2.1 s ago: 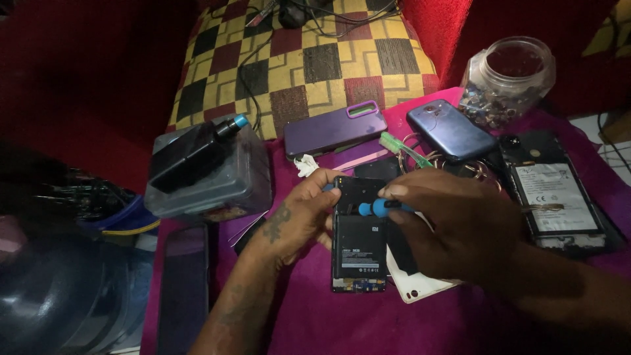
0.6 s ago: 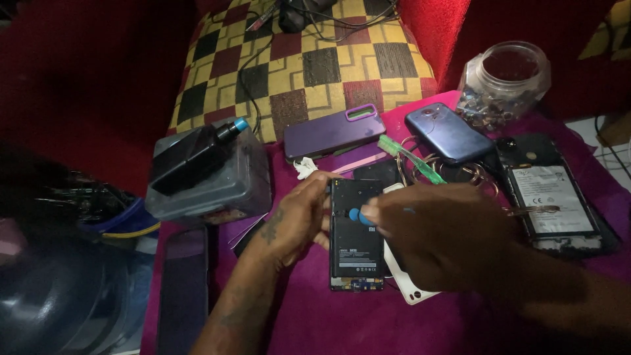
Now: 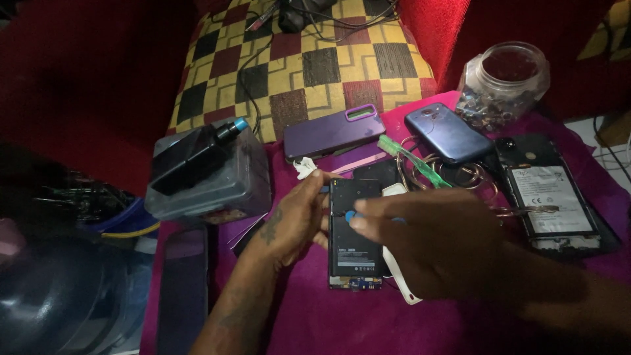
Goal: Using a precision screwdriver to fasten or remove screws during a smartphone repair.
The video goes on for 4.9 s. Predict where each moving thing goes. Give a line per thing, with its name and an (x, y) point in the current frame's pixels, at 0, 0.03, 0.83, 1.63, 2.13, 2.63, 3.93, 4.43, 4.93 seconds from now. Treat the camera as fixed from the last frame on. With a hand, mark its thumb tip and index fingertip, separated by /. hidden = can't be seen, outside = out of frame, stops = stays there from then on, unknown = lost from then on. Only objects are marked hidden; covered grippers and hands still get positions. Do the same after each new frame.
blue precision screwdriver: (363, 218) (361, 218) (354, 218) (350, 221) (353, 217) (354, 213) (373, 193) (418, 166) (413, 169)
opened black smartphone with black battery: (355, 235) (355, 235) (351, 235) (344, 240) (341, 243) (341, 245) (343, 242) (339, 244) (357, 255)
left hand: (313, 169)/(347, 185) (312, 169)/(348, 185) (315, 169)/(350, 187) (314, 172)/(350, 190) (312, 170)/(350, 191) (310, 170)/(349, 189) (321, 177)/(342, 186) (324, 199)/(327, 190) (327, 201)/(329, 198)
right hand: (383, 238)/(363, 227) (381, 238)/(362, 229) (379, 235)/(357, 225) (373, 225)/(352, 223) (365, 223)/(356, 199) (361, 213)/(355, 182) (388, 180)/(389, 138) (419, 146)/(400, 108) (412, 153)/(395, 126)

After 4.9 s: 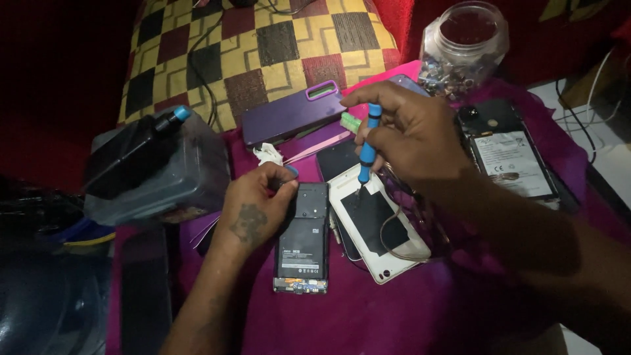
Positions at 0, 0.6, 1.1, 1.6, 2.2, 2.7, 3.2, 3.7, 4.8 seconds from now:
blue precision screwdriver: (369, 148) (374, 144) (398, 116) (395, 120) (394, 119) (400, 118) (403, 112) (398, 115) (400, 120)
left hand: (290, 188)/(292, 184) (293, 185)/(293, 184) (309, 180)/(314, 174) (343, 198)/(349, 187) (347, 197)/(353, 191) (338, 190)/(347, 191) (364, 218)/(355, 225) (361, 208)/(357, 216) (327, 192)/(336, 190)
right hand: (367, 131)/(347, 102) (377, 129)/(354, 99) (419, 92)/(397, 51) (417, 95)/(396, 56) (418, 95)/(402, 54) (422, 90)/(408, 50) (419, 93)/(411, 45) (412, 97)/(401, 50) (418, 99)/(408, 51)

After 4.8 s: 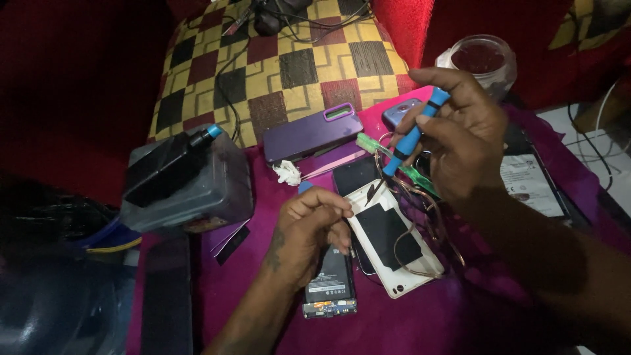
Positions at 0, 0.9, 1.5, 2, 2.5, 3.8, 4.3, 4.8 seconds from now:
left hand: (337, 208)/(346, 207) (337, 199)/(342, 171) (337, 204)/(343, 183) (335, 200)/(339, 193) (340, 205)/(344, 195) (335, 201)/(341, 193) (344, 209)/(348, 193) (342, 202)/(345, 198)
right hand: (426, 123)/(417, 79) (421, 131)/(418, 84) (420, 138)/(418, 90) (426, 133)/(423, 84) stops

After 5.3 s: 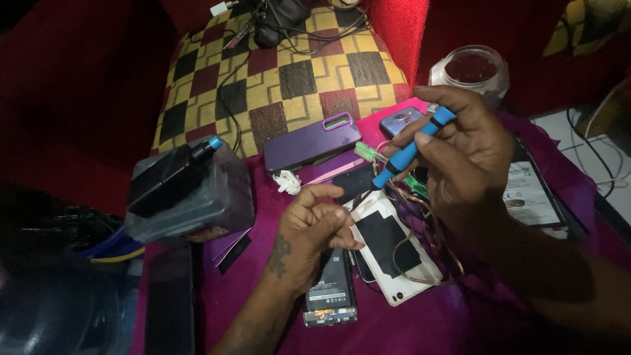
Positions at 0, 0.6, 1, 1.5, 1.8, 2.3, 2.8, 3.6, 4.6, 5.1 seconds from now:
blue precision screwdriver: (404, 156) (397, 159) (395, 160) (393, 157) (389, 157) (387, 154) (391, 152) (393, 146) (395, 153) (385, 174)
opened black smartphone with black battery: (328, 271) (328, 271) (328, 271) (328, 271) (328, 271) (328, 271) (328, 271) (328, 271) (324, 255) (326, 255)
left hand: (341, 213)/(340, 191) (336, 207)/(330, 173) (336, 206)/(330, 172) (336, 205)/(330, 173) (335, 204)/(327, 171) (330, 201)/(320, 165) (329, 200)/(321, 165) (317, 219)/(295, 184) (310, 227)/(310, 212) (316, 224)/(314, 214)
right hand: (424, 141)/(419, 95) (416, 149)/(413, 102) (412, 151)/(410, 105) (411, 148)/(408, 102) (399, 145)/(405, 99) (398, 141)/(401, 102) (402, 138)/(406, 100) (404, 132)/(408, 90) (412, 143)/(421, 97) (401, 160)/(412, 126)

